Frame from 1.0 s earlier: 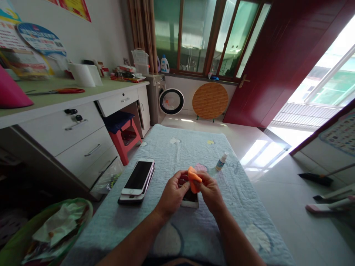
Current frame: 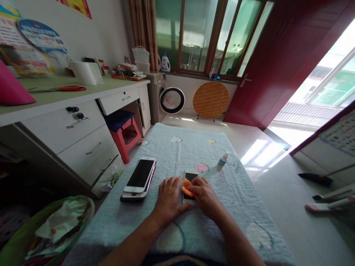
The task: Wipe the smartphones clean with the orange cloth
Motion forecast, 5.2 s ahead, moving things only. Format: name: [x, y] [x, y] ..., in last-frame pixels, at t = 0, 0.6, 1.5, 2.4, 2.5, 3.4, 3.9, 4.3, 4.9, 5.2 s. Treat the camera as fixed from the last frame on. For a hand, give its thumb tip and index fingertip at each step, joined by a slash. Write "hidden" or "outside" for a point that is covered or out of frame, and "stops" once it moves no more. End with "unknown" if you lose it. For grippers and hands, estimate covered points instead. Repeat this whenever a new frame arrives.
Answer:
orange cloth: [187, 188] [206, 186] [198, 186] [198, 176] [197, 171] [188, 171] [196, 172] [185, 172] [195, 172] [194, 180]
left hand: [192, 207]/[184, 179] [193, 208]/[187, 182] stops
right hand: [191, 190]/[185, 194] [209, 188]/[202, 191] [201, 192]/[196, 195] [199, 178]/[196, 181] [199, 174]/[196, 178] [191, 172]/[186, 174] [199, 173]/[194, 173] [188, 175]/[184, 175] [199, 174]/[193, 174] [199, 182]/[192, 184]

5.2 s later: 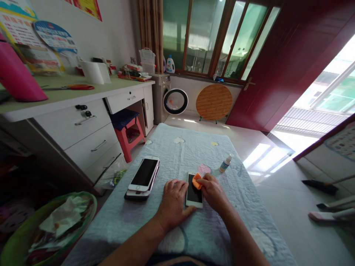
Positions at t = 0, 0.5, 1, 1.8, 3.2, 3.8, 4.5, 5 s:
orange cloth: [197, 182] [197, 201] [200, 179] [188, 185] [200, 202] [191, 180] [199, 171] [191, 179]
right hand: [202, 184]/[195, 185] [202, 206]/[195, 211] [202, 184]/[198, 186] [191, 188]/[185, 190] [205, 205]/[197, 210] [194, 181]/[187, 183] [201, 173]/[197, 173] [195, 180]/[188, 183]

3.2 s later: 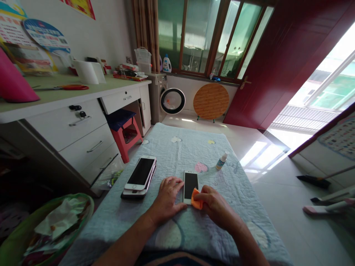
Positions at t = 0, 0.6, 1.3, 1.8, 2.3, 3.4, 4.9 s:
orange cloth: [196, 199] [188, 178] [195, 169] [188, 177] [191, 200] [200, 183] [198, 169]
right hand: [201, 202]/[194, 206] [190, 179]/[183, 181] [198, 171]/[193, 171] [191, 178]/[185, 181] [195, 201]/[188, 206] [201, 180]/[199, 189] [199, 168]/[196, 173]

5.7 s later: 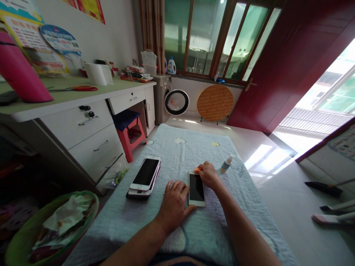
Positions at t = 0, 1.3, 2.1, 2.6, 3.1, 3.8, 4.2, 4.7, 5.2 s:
orange cloth: [197, 170] [193, 170] [187, 175] [187, 197] [190, 169] [187, 183] [187, 195] [192, 184] [200, 169]
left hand: [197, 207]/[192, 191] [196, 206]/[193, 187] [197, 205]/[184, 175] [191, 200]/[183, 174] [197, 205]/[183, 174] [197, 204]/[184, 174] [190, 200]/[183, 174] [197, 205]/[186, 176] [198, 205]/[194, 186]
right hand: [201, 171]/[197, 173] [197, 169]/[194, 173] [188, 177]/[185, 180] [186, 200]/[186, 202] [194, 169]/[189, 170] [188, 185]/[187, 189] [187, 198]/[187, 201] [197, 185]/[191, 187] [203, 170]/[200, 172]

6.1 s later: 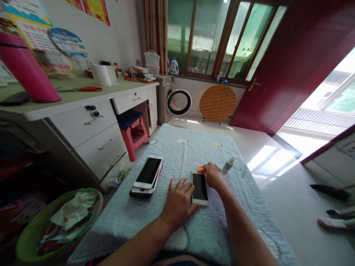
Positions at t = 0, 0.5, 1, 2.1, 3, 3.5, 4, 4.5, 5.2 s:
orange cloth: [201, 169] [205, 171] [205, 187] [204, 198] [197, 198] [200, 197] [202, 176] [194, 172] [196, 171]
right hand: [205, 171]/[202, 172] [208, 171]/[205, 174] [208, 185]/[205, 192] [208, 202]/[201, 205] [202, 200]/[194, 204] [208, 199]/[199, 200] [207, 178]/[201, 177] [197, 172]/[192, 173] [199, 173]/[192, 174]

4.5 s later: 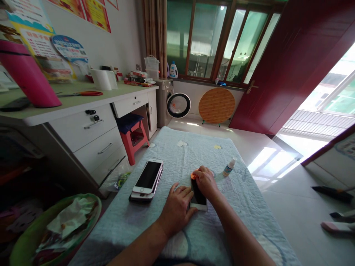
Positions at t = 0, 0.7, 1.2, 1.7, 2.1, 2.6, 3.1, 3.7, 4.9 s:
orange cloth: [194, 175] [196, 175] [194, 184] [193, 178] [193, 174] [192, 179] [193, 175] [194, 175] [202, 175]
left hand: [198, 209]/[198, 195] [198, 209]/[197, 195] [198, 210]/[195, 203] [197, 210]/[194, 206] stops
right hand: [197, 176]/[192, 177] [199, 177]/[192, 177] [196, 184]/[190, 188] [196, 179]/[189, 182] [196, 176]/[189, 178] [195, 181]/[188, 183] [196, 179]/[189, 178] [197, 179]/[191, 177] [205, 179]/[198, 176]

